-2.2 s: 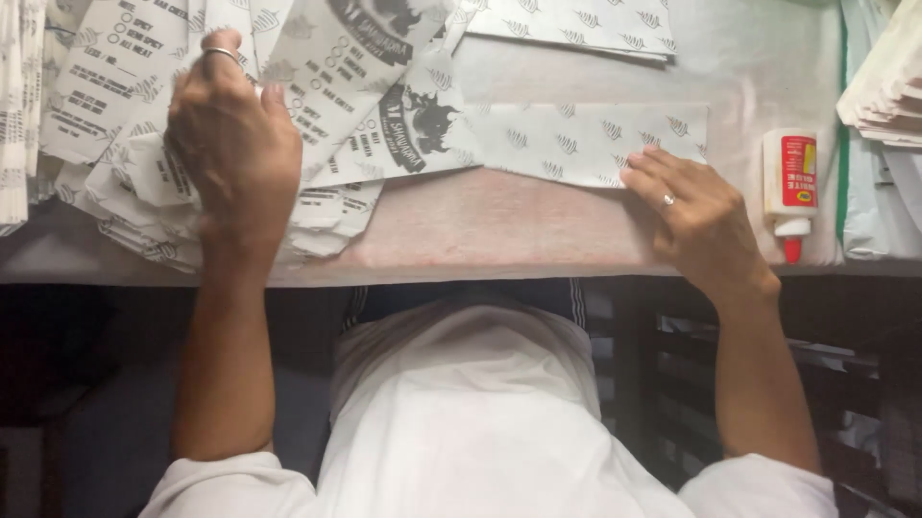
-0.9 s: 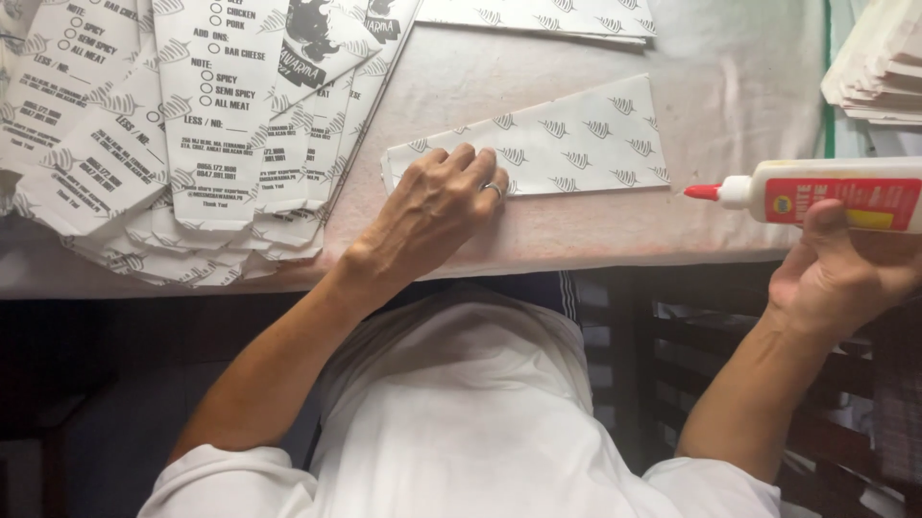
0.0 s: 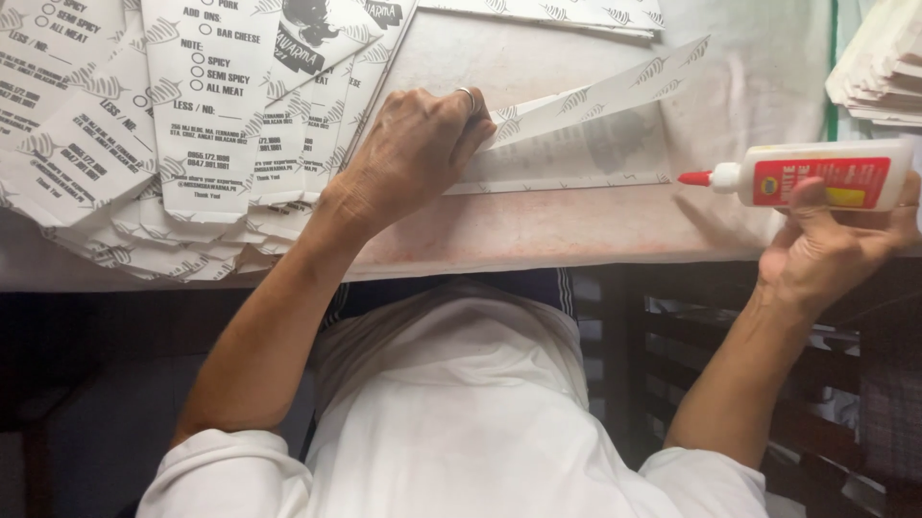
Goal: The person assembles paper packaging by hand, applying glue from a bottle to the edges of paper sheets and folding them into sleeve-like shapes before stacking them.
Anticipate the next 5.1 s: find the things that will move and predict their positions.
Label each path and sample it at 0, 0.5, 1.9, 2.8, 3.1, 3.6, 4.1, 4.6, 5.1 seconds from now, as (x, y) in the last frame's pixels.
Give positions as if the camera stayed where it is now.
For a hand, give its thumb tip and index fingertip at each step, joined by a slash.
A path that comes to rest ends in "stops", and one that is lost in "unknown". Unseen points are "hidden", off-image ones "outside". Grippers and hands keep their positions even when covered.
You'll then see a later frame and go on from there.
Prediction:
white glue bottle with red nozzle: (814, 177) (628, 168) (759, 177) (759, 177) (759, 160) (822, 174) (672, 160) (829, 168) (682, 159)
printed paper sleeve: (540, 147) (532, 144) (534, 148) (236, 46) (226, 81) stops
printed paper sleeve: (545, 9) (545, 9) (545, 9) (534, 58) (561, 132) (579, 133) (568, 135) (572, 128) (562, 129)
left hand: (490, 120)/(466, 141) (481, 109)/(467, 126) (505, 257)/(499, 169) (180, 106)/(117, 65) (474, 185)/(488, 144) (504, 150)/(479, 173) (495, 108)/(484, 124) (490, 105)/(482, 118) (484, 98)/(480, 107)
right hand: (804, 173)/(901, 170) (622, 179)/(678, 160) (577, 244)/(596, 160) (624, 93)/(608, 89) (753, 153)/(774, 117) (819, 185)/(883, 153) (652, 172)/(708, 158) (810, 169)/(915, 149) (672, 177)/(762, 142)

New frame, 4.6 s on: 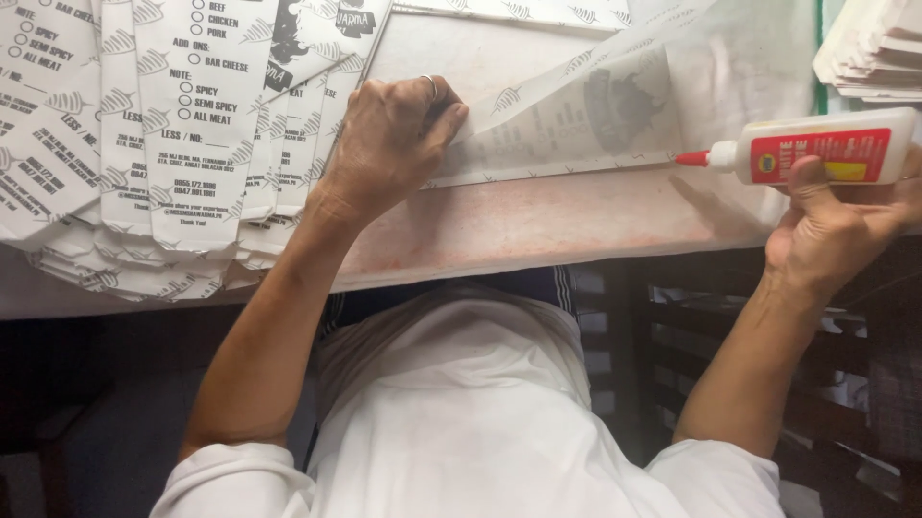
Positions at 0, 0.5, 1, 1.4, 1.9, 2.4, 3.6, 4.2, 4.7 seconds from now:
white glue bottle with red nozzle: (814, 151) (664, 151) (495, 149) (754, 167) stops
printed paper sleeve: (545, 127) (536, 128) (531, 100) (539, 130) (540, 132) (544, 130) (535, 132) (534, 133) (540, 193)
printed paper sleeve: (516, 9) (516, 9) (516, 9) (516, 9) (516, 9) (516, 9) (516, 9) (516, 9) outside
left hand: (462, 107)/(457, 120) (457, 101)/(455, 109) (446, 105)/(448, 123) (507, 169)/(500, 127) (510, 167)/(502, 131) (508, 169)/(490, 120) (544, 165)/(499, 86) (550, 246)/(521, 133) (472, 254)/(463, 263)
right hand: (795, 153)/(901, 128) (655, 168)/(744, 128) (489, 166)/(532, 147) (776, 143)/(806, 109) (608, 170)/(599, 151) (610, 166)/(606, 151) (608, 120)/(634, 48) (565, 141)/(583, 63) (574, 42)/outside

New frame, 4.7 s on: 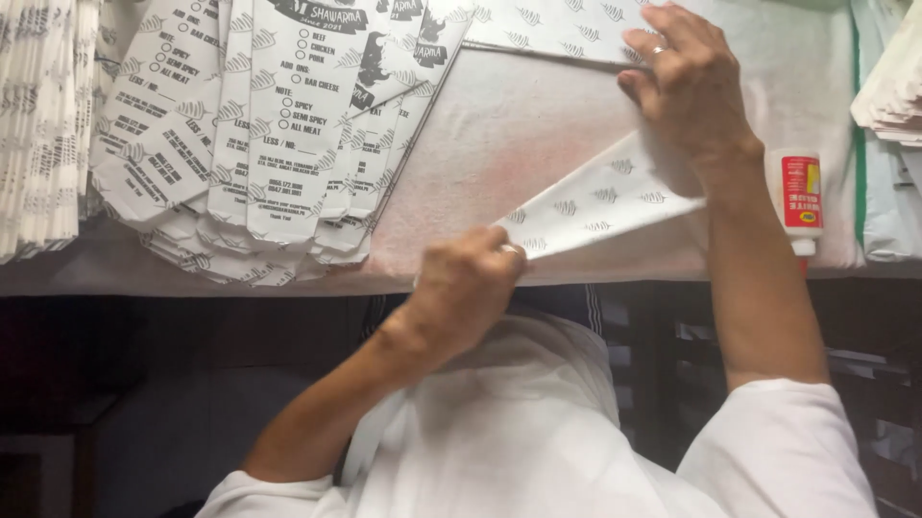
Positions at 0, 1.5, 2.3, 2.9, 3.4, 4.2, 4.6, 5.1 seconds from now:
white glue bottle with red nozzle: (798, 199) (777, 200) (862, 196) (711, 185) (560, 184) (809, 170) (806, 191) (806, 191)
printed paper sleeve: (588, 209) (367, 113) stops
printed paper sleeve: (555, 26) (600, 161) (600, 157) (597, 157) (599, 134) (595, 162) stops
left hand: (522, 261)/(512, 269) (536, 150)/(513, 179) (535, 145)/(512, 174) (524, 139)/(507, 166) (517, 129)/(515, 134) (552, 235)/(566, 190) (525, 240)/(526, 196) (510, 202)/(504, 204)
right hand: (623, 77)/(632, 34) (751, 219)/(842, 182) (841, 196)/outside (696, 203)/(791, 181) (551, 206)/(609, 174) (748, 179)/(748, 165) (652, 212)/(648, 183) (666, 196)/(668, 173)

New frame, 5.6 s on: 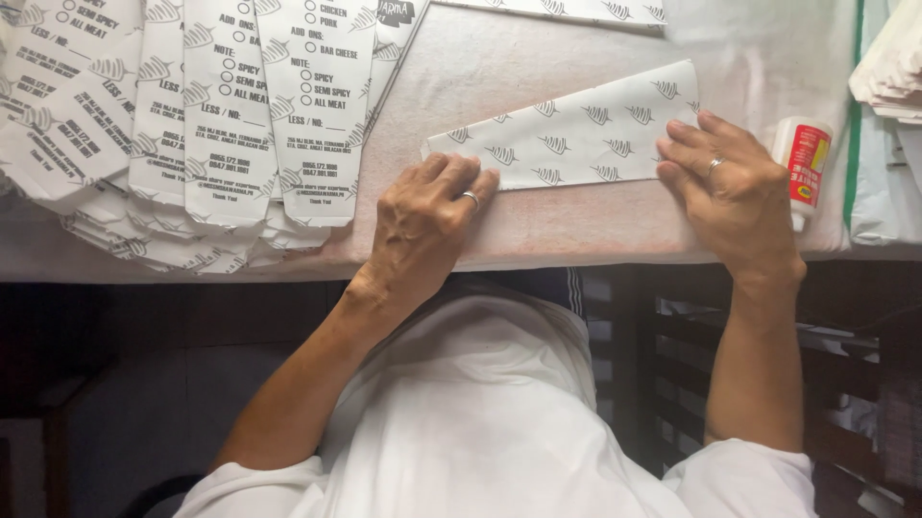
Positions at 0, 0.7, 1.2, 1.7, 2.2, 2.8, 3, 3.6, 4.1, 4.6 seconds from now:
white glue bottle with red nozzle: (801, 170) (801, 170) (801, 170) (801, 170) (801, 170) (852, 172) (758, 164) (815, 163) (779, 162) (549, 131)
printed paper sleeve: (568, 138) (564, 140) (547, 143) (563, 217) (273, 56) (295, 64) stops
printed paper sleeve: (555, 7) (555, 7) (555, 7) outside (561, 117) (568, 120) (564, 121) (561, 116) (560, 116) (552, 86)
left hand: (467, 186)/(487, 174) (597, 164)/(612, 109) (554, 232)/(436, 124) (504, 240)/(514, 193) (273, 64)/(277, 48) (481, 97)/(461, 146) (488, 88)/(472, 107) (482, 87)/(476, 92) (474, 78)/(468, 92) (466, 67)/(463, 80)
right hand: (661, 166)/(664, 141) (611, 136)/(618, 70) (614, 136)/(650, 53) (616, 24)/(592, 13) (671, 170)/(689, 148) (844, 182)/(912, 153) (725, 174)/(809, 167) (786, 160)/(863, 165) (755, 158)/(823, 158) (530, 142)/(585, 127)

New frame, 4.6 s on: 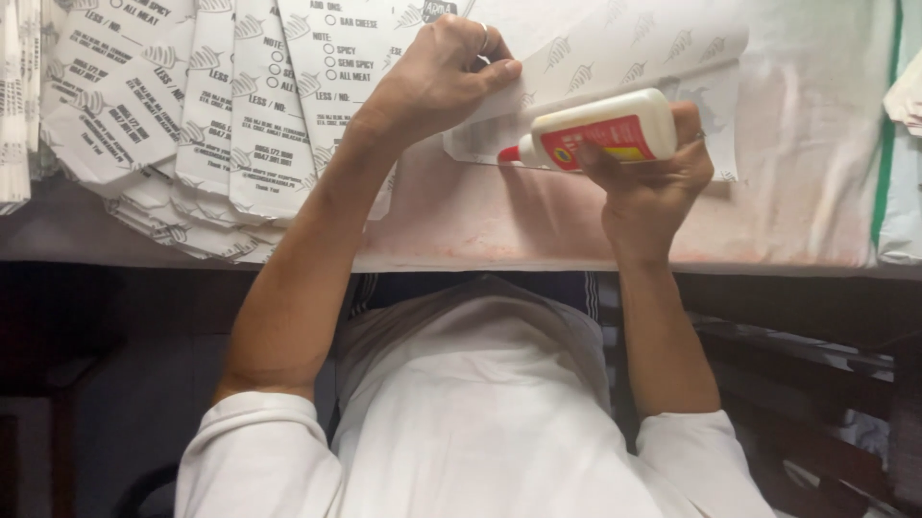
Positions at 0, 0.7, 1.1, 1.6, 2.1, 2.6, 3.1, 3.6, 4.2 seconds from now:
white glue bottle with red nozzle: (598, 134) (832, 171) stops
printed paper sleeve: (343, 60) (343, 60) (343, 60) (343, 60) (343, 60) (343, 60) (343, 60) (382, 50) hidden
printed paper sleeve: (598, 89) (598, 124) (602, 127) (598, 127) (606, 115) (585, 99) (563, 164) (481, 50) (394, 2)
bunch of printed paper sleeves: (230, 109) (230, 109) (230, 109) (230, 109) (230, 109) (230, 109) (265, 60) (312, 67) (340, 60)
left hand: (513, 67)/(507, 79) (544, 186)/(562, 144) (545, 202)/(556, 152) (550, 197)/(555, 151) (585, 157)/(617, 75) (530, 266)/(476, 177) outside outside outside/(181, 16)
right hand: (578, 144)/(634, 131) (847, 149)/(883, 122) (660, 181)/(663, 171) (571, 153)/(568, 122) (654, 143)/(682, 68) (626, 167)/(669, 63) (560, 251)/(544, 204) (554, 81)/(526, 111) (397, 136)/(449, 19)

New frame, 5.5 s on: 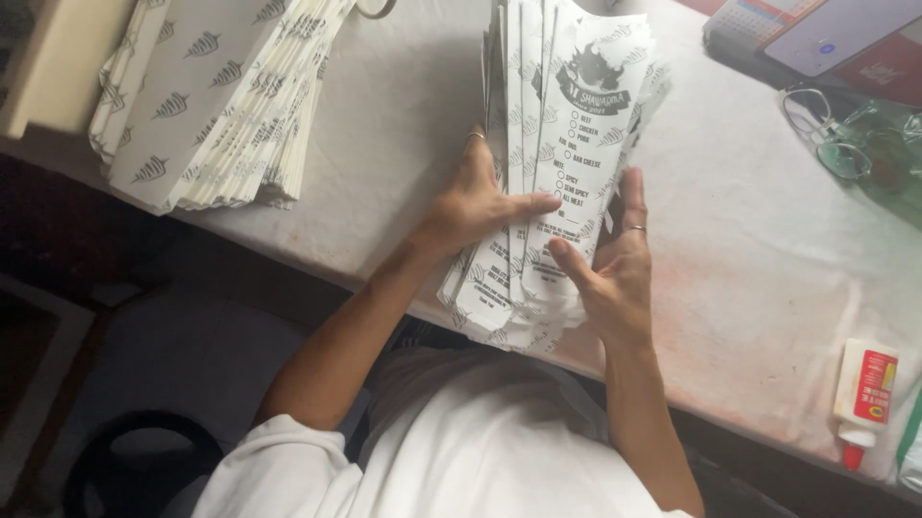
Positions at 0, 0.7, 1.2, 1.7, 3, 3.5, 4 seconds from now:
bunch of printed paper sleeves: (555, 165) (631, 168) (620, 168) hidden (91, 361) (50, 406) (156, 371)
left hand: (572, 205)/(477, 128) (629, 278)/(623, 162) (564, 273)/(550, 169) (179, 25)/(156, 31) (127, 255)/(115, 249) (127, 354)/(123, 357) (161, 403)/(168, 402)
right hand: (552, 242)/(641, 169) (599, 242)/(658, 194) (605, 257)/(673, 179) (651, 269)/(667, 234) (326, 48)/(215, 34) outside/(274, 6) (221, 7)/(244, 40)

